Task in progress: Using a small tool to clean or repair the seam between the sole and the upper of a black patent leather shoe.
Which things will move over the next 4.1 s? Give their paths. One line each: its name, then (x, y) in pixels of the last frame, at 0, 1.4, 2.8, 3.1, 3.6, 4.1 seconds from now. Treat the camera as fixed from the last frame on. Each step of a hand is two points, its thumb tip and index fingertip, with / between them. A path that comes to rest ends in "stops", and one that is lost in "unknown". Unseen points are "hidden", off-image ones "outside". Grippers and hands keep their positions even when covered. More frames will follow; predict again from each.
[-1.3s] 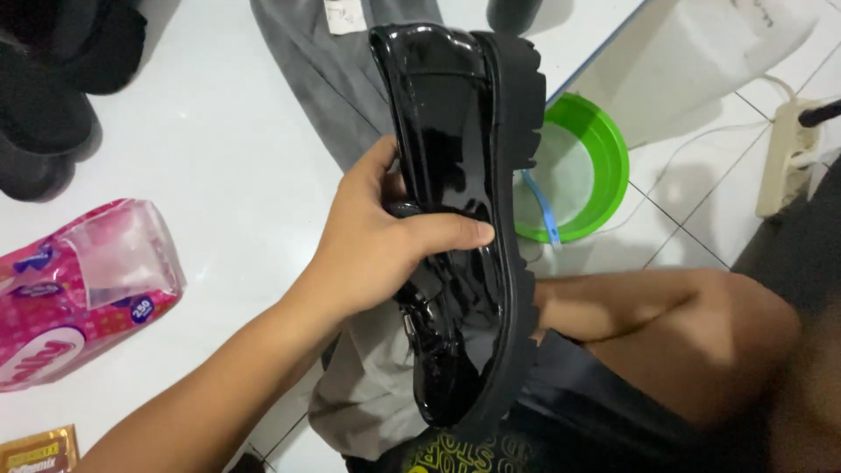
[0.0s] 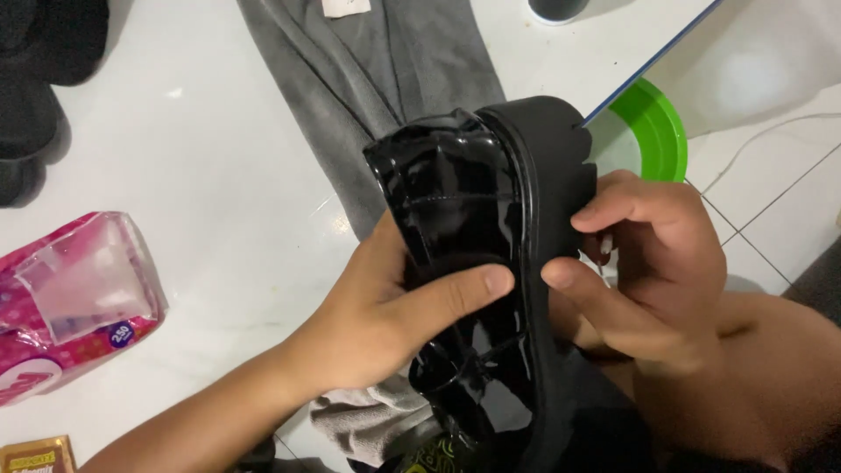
thin metal pick tool: (606, 246) (662, 270) (661, 281) stops
right hand: (549, 273)/(595, 217) (607, 299)/(603, 265) (605, 334)/(589, 262) (610, 319)/(603, 268) (612, 291)/(603, 265) (606, 298)/(601, 260)

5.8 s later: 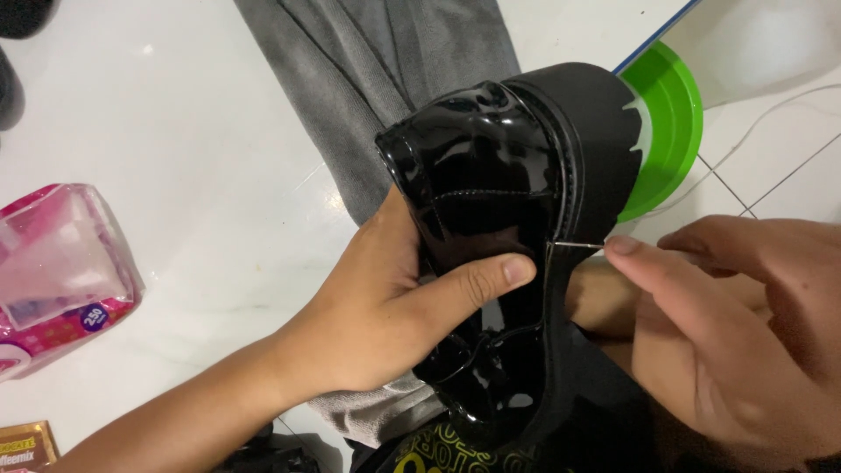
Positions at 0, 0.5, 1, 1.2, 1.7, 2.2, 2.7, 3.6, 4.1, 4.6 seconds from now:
right hand: (634, 270)/(628, 244) (623, 279)/(622, 239) (624, 284)/(624, 244) (633, 272)/(627, 242) (628, 273)/(623, 246) (638, 274)/(627, 252) (631, 275)/(631, 252) (610, 290)/(634, 258) (628, 278)/(630, 251) (654, 277)/(618, 261)

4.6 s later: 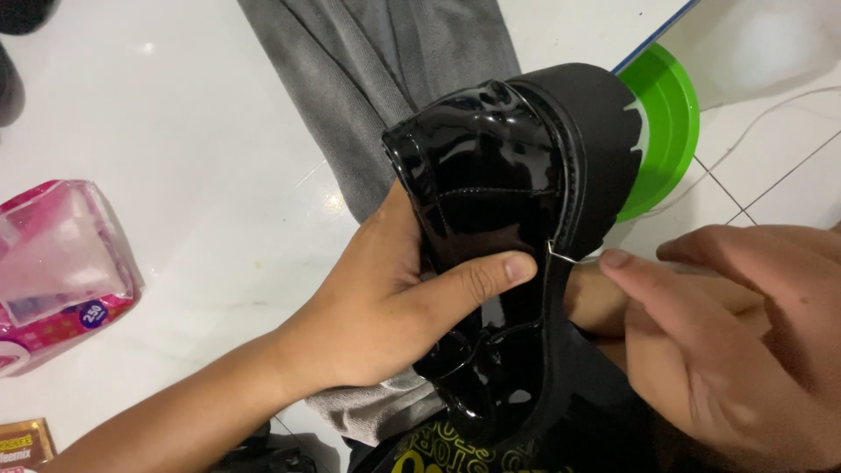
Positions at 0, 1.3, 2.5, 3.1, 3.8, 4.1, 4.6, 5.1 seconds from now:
right hand: (649, 276)/(614, 260) (642, 284)/(616, 259) (631, 274)/(608, 257) (646, 266)/(612, 254) (625, 288)/(612, 264) (632, 269)/(607, 250) (612, 258)/(590, 229) (624, 257)/(599, 243)

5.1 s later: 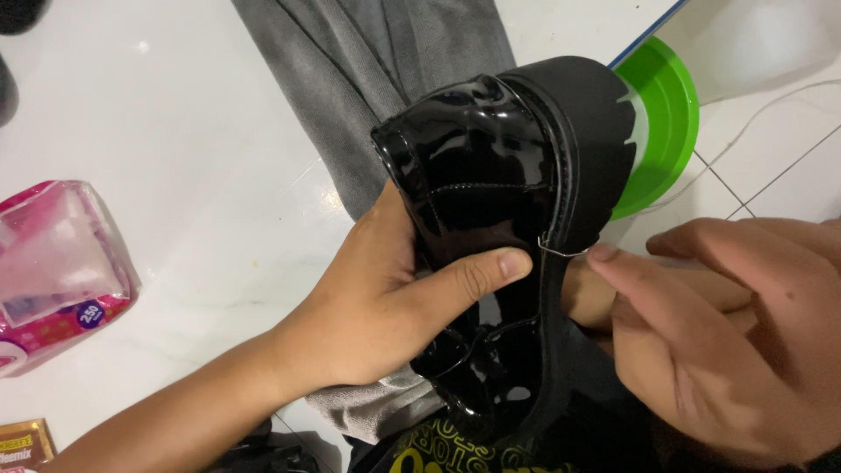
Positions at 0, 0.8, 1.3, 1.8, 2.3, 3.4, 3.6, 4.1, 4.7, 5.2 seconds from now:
thin metal pick tool: (671, 261) (677, 267) (671, 264) (676, 264) (673, 263) (752, 209) (734, 231) (674, 258) (691, 272) (664, 280)
left hand: (511, 270)/(500, 197) (512, 270)/(503, 197) (507, 271)/(499, 195) (508, 269)/(495, 202) (509, 270)/(497, 199) (513, 272)/(508, 205) (511, 268)/(506, 206) (509, 259)/(504, 222) (509, 257)/(501, 218) (509, 251)/(490, 231)
right hand: (623, 255)/(597, 241) (623, 261)/(610, 247) (618, 254)/(599, 246) (609, 281)/(611, 254) (616, 273)/(597, 240) (725, 210)/(731, 180) (690, 263)/(679, 202) (631, 271)/(596, 236) (644, 302)/(632, 264) (632, 286)/(604, 284)

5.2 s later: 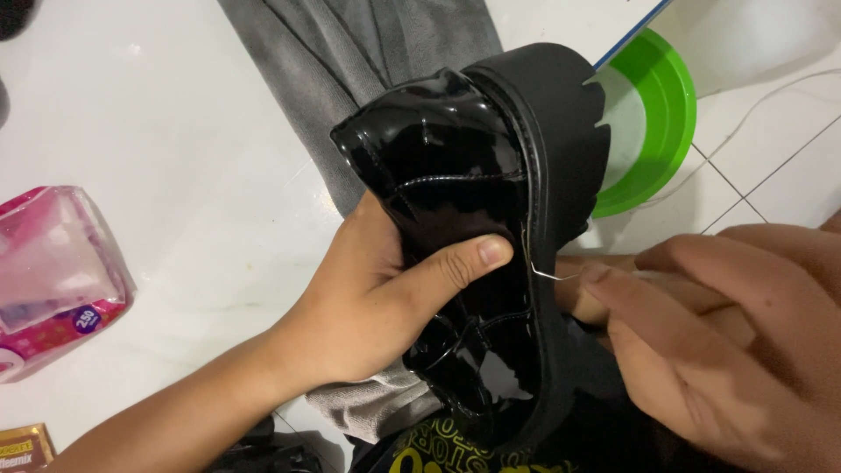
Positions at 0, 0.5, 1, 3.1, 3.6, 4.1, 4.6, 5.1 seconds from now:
black patent leather shoe: (481, 231) (478, 230) (478, 231) (583, 178) (529, 157) (527, 156) (530, 172) (492, 207)
thin metal pick tool: (660, 276) (651, 277) (653, 272) hidden hidden hidden hidden (590, 230)
left hand: (495, 252)/(477, 231) (492, 252)/(474, 221) (490, 254)/(473, 211) unknown
right hand: (628, 283)/(598, 282) (610, 287)/(586, 292) (617, 269)/(591, 283) (591, 239)/(572, 184) (539, 201)/(538, 134) (548, 211)/(549, 112) (541, 251)/(547, 139) (550, 277)/(530, 209)

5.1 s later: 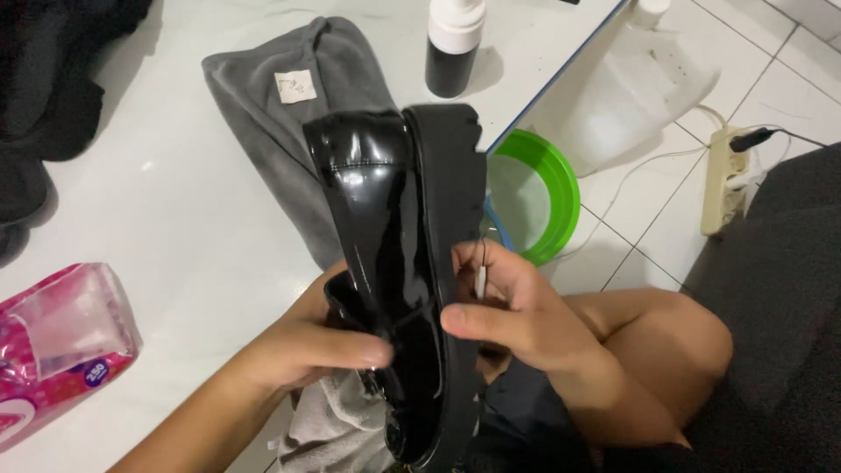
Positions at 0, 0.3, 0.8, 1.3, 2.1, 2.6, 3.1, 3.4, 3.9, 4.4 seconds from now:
black patent leather shoe: (407, 276) (389, 289) (383, 303) (380, 301) (387, 304) (404, 296) (405, 295) (411, 302) (410, 353) (392, 375)
thin metal pick tool: (481, 286) (475, 301) (477, 341) (495, 328) (529, 292) (513, 311) (505, 288) (498, 302) (487, 322) (478, 339)
left hand: (369, 354)/(421, 272) (382, 361)/(410, 266) (369, 338)/(405, 277) (391, 321)/(402, 321) (398, 340)/(405, 339) (415, 352)/(416, 290) (412, 347)/(410, 285) (412, 356)/(412, 291) (368, 388)/(395, 247) (361, 307)/(387, 259)
right hand: (455, 321)/(443, 275) (444, 326)/(434, 283) (451, 403)/(435, 300) (479, 396)/(453, 318) (496, 316)/(484, 307) (435, 336)/(451, 317) (427, 328)/(451, 254) (445, 300)/(489, 212) (448, 360)/(470, 235) (430, 364)/(456, 263)

